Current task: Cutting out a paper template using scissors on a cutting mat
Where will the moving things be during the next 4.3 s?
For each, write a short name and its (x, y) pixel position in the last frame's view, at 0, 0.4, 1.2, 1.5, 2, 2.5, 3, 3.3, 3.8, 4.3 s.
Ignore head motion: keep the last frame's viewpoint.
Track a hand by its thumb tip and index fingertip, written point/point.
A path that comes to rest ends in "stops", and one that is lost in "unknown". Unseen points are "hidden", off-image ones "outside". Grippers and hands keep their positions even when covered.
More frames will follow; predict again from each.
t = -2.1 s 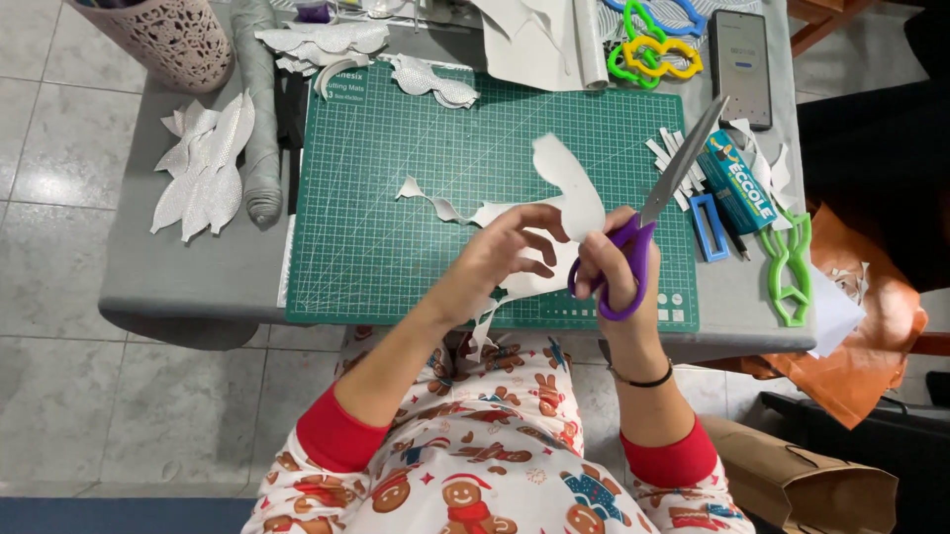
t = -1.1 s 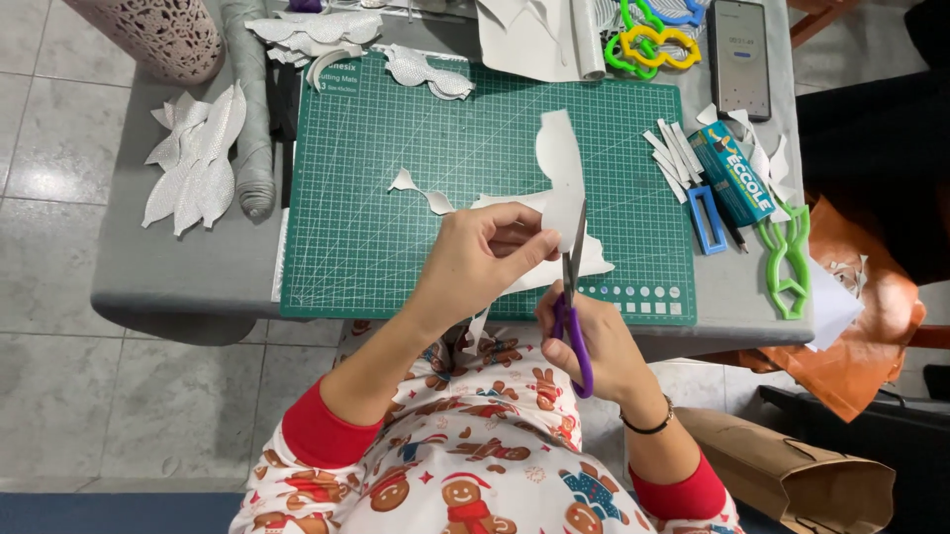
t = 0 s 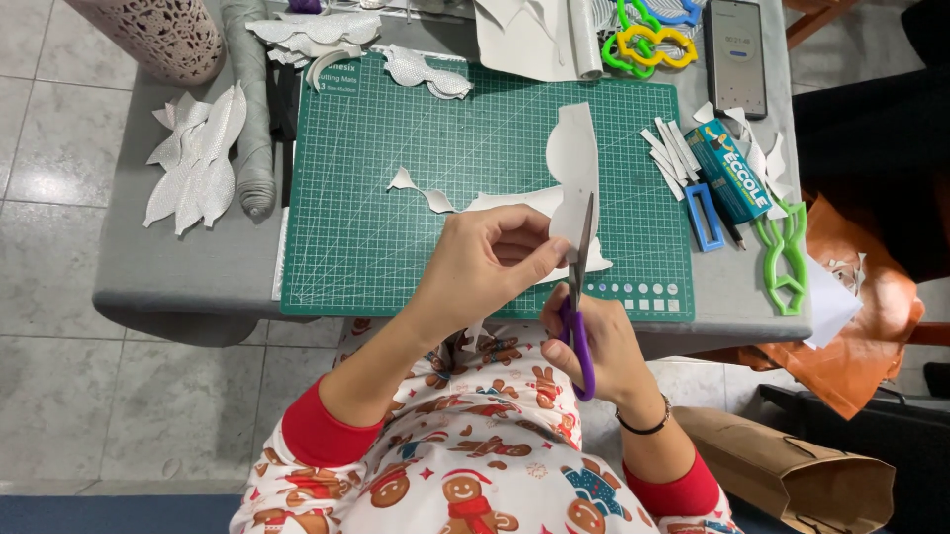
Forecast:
white bow-shaped paper piece: (574, 182) (564, 189) (550, 208) (549, 211) (555, 201) (561, 195) (564, 192) (568, 191) (576, 200) (579, 200)

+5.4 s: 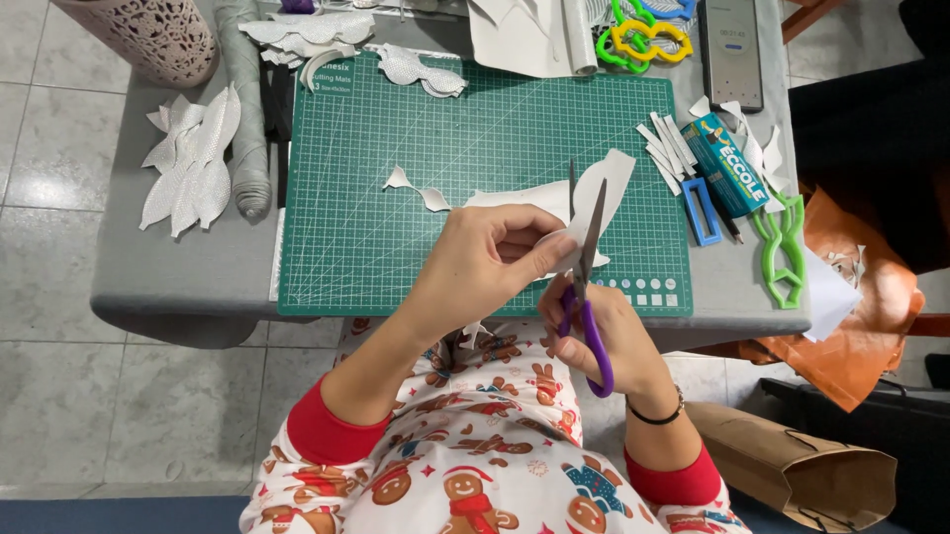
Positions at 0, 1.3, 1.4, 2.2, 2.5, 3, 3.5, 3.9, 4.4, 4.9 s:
purple-handled scissors: (582, 282) (590, 286) (591, 286) (583, 305) (579, 307) (577, 309) (579, 310) (583, 286) stops
white bow-shaped paper piece: (591, 211) (597, 225) (597, 225) (579, 243) (575, 242) (577, 246) (578, 249) (589, 250) stops
left hand: (571, 238)/(576, 245) (569, 252)/(577, 253) (571, 250)/(577, 250) (571, 258)/(573, 259) (572, 257)/(572, 257) (573, 236)/(578, 240) (574, 241)/(577, 243) (585, 240)/(583, 246) (580, 251)/(568, 266) (583, 240)/(572, 250)
right hand: (548, 351)/(555, 325) (567, 349)/(582, 333) (567, 351)/(583, 335) (545, 353)/(556, 335) (539, 345)/(556, 336) (538, 349)/(549, 336) (542, 347)/(554, 329) (554, 338)/(545, 326) stops

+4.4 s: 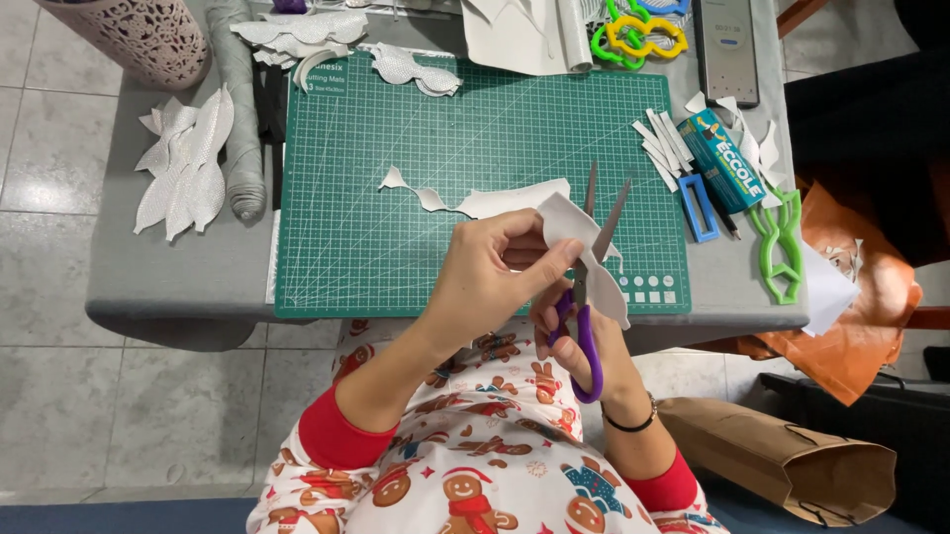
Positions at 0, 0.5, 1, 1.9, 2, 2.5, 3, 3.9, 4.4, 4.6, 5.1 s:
white bow-shaped paper piece: (585, 257) (582, 256) (576, 254) (567, 256) (568, 258) (563, 253) (568, 244) (559, 241) (558, 241) (557, 243) (578, 256)
left hand: (577, 250)/(565, 265) (579, 239)/(569, 250) (571, 242)/(566, 244) (573, 236)/(573, 241) (577, 239)/(576, 244) (571, 239)/(574, 241) (573, 238)/(578, 242) (568, 237)/(572, 238) (565, 231)/(572, 237) (563, 232)/(571, 238) (576, 232)/(580, 238)
right hand: (545, 339)/(541, 326) (549, 343)/(548, 326) (555, 346)/(555, 331) (557, 344)/(559, 336) (555, 347)/(556, 330) (559, 344)/(568, 338) (556, 350)/(558, 333) (554, 343)/(565, 327) (552, 345)/(563, 323) (555, 343)/(568, 327) (554, 338)/(560, 324)

